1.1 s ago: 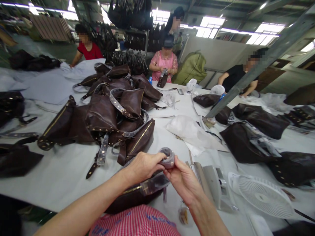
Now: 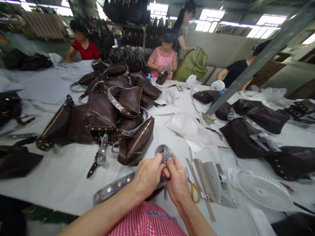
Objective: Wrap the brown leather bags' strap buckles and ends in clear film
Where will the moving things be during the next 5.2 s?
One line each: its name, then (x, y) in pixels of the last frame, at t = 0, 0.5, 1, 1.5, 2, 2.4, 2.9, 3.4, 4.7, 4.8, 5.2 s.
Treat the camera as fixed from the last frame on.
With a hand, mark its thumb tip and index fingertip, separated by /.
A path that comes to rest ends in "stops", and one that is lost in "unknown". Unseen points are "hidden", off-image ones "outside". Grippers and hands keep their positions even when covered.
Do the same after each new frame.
brown leather handbag with film-wrapped strap: (138, 190) (133, 191) (131, 193) (135, 195) (134, 193) (135, 193) (133, 194) (139, 190) (133, 189) (134, 189) (136, 189)
left hand: (160, 163)/(161, 163) (158, 169)/(156, 170) (155, 175)/(159, 172) (155, 173)/(156, 167) (153, 172)/(154, 168) (147, 171)/(147, 171) (145, 174)/(145, 172) (147, 167)/(148, 164) (147, 171)/(143, 174) (148, 175)/(144, 178) (149, 190)/(150, 188)
right hand: (170, 157)/(166, 157) (169, 164)/(170, 168) (172, 169)/(170, 171) (165, 162)/(167, 166) (160, 162)/(162, 162) (155, 161)/(156, 160) (152, 162)/(154, 162) (153, 158)/(157, 158) (157, 185)/(156, 187) (157, 181)/(156, 184) (149, 187)/(150, 185)

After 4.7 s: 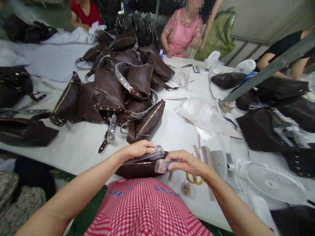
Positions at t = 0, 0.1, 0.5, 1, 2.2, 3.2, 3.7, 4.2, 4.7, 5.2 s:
brown leather handbag with film-wrapped strap: (142, 167) (143, 167) (145, 168) (145, 169) (152, 165) (147, 167) (150, 164) (149, 167) (149, 166) (149, 170)
left hand: (156, 153)/(152, 155) (157, 156)/(153, 158) (157, 169)/(158, 168) unknown
right hand: (167, 167)/(165, 169) (167, 163)/(165, 165) (158, 168)/(158, 166) (157, 167)/(159, 159) (162, 171)/(156, 165) (161, 173)/(163, 154) (187, 184)/(181, 176) (172, 160)/(167, 151) (167, 164)/(161, 160) (168, 166)/(167, 159)

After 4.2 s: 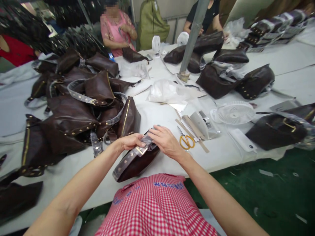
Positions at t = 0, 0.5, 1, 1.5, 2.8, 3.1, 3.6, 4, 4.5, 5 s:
brown leather handbag with film-wrapped strap: (138, 159) (139, 158) (138, 161) (147, 151) (146, 149) (146, 149) (142, 154) (139, 156) (140, 156) (144, 154)
tan and white paper strip: hidden hidden hidden hidden (181, 125) (185, 123) (164, 147) (160, 146) (159, 147) (153, 143)
left hand: (146, 148)/(149, 144) (146, 149)/(151, 144) (152, 143)/(153, 145) (155, 138)/(155, 140) (153, 138)/(153, 140) (152, 137)/(152, 140) (151, 139)/(151, 141) (150, 139)/(150, 141) (152, 140)/(152, 142) (153, 141)/(153, 143)
right hand: (153, 142)/(146, 137) (151, 147)/(145, 147) (152, 148)/(149, 143) (208, 128)/(206, 131) (185, 127)/(182, 129) (184, 125)/(184, 127) (167, 147)/(171, 152) (163, 146)/(166, 151) (153, 143)/(154, 145) (155, 145)/(158, 143)

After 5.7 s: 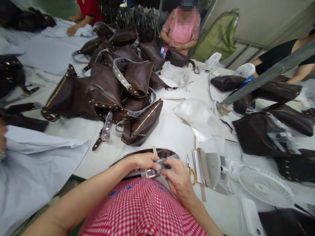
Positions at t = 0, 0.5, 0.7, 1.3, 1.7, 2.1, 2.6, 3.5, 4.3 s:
brown leather handbag with film-wrapped strap: (147, 164) (142, 162) (141, 161) (142, 160) (141, 161) (142, 163) stops
tan and white paper strip: (157, 159) (159, 166) (160, 167) (161, 166) (161, 173) (160, 178) (162, 180) (163, 175) (160, 182)
left hand: (159, 169)/(160, 169) (159, 179)/(161, 176) (158, 180)/(159, 178) (158, 177)/(161, 167) (158, 177)/(159, 173) (158, 175)/(159, 175) (161, 176)/(159, 177) (160, 177)/(160, 179) (158, 180)/(161, 179)
right hand: (166, 174)/(161, 175) (160, 181)/(160, 182) (159, 179)/(161, 180) (160, 175)/(162, 178) (161, 175)/(162, 179) (162, 175)/(161, 179) (164, 174)/(164, 178) (164, 170)/(164, 166) (164, 182)/(156, 181)

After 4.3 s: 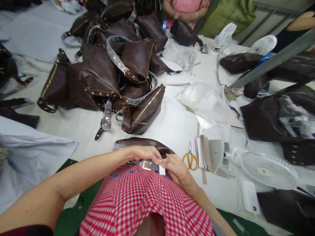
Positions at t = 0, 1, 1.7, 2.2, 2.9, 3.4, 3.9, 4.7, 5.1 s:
brown leather handbag with film-wrapped strap: (144, 151) (149, 155) (147, 155) (146, 156) (152, 153) (157, 151) (157, 152) (150, 154) (150, 154)
tan and white paper strip: (162, 168) (165, 152) (165, 150) (165, 149) (165, 147) (166, 147) (168, 145) (166, 148) (165, 148)
left hand: (160, 167)/(162, 166) (166, 153)/(164, 152) (168, 152)/(164, 152) (168, 152)/(163, 151) (168, 148)/(165, 146) (170, 147)/(167, 146) (170, 146)/(167, 145) (168, 150)/(166, 149) (168, 150)/(165, 149)
right hand: (166, 169)/(158, 168) (163, 162)/(163, 153) (163, 154)/(165, 155) (161, 150)/(170, 149) (236, 163)/(230, 160) (227, 156)/(228, 155) (227, 177)/(226, 179) (168, 154)/(166, 159) (166, 151)/(164, 158)

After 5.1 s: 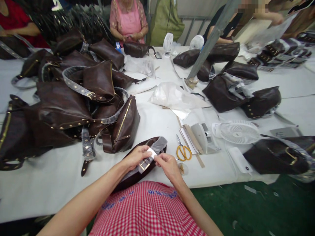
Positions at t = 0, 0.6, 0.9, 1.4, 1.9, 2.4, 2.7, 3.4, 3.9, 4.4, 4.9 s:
brown leather handbag with film-wrapped strap: (139, 165) (139, 164) (139, 164) (139, 165) (139, 167) (141, 167) (141, 166) (138, 172) stops
tan and white paper strip: (152, 153) (151, 152) (151, 152) (152, 153) (153, 155) (155, 160) (155, 154) (152, 160) (154, 159) (152, 154) (152, 156)
left hand: (154, 154)/(153, 154) (153, 152)/(151, 153) (154, 152)/(152, 153) (156, 152)/(154, 153) (156, 154)/(155, 154) (157, 162)/(153, 151) (153, 155)/(153, 148) (117, 184)/(121, 177) (117, 189)/(114, 174) (112, 183)/(113, 172) (134, 173)/(133, 166)
right hand: (154, 156)/(156, 163) (155, 158)/(157, 152) (154, 156)/(157, 153) (155, 153)/(158, 156) (158, 158)/(161, 161) (158, 160)/(166, 172) (159, 153)/(164, 166) (160, 167)/(157, 163) (158, 162)/(152, 152) (158, 158)/(152, 148) (151, 167)/(148, 155)

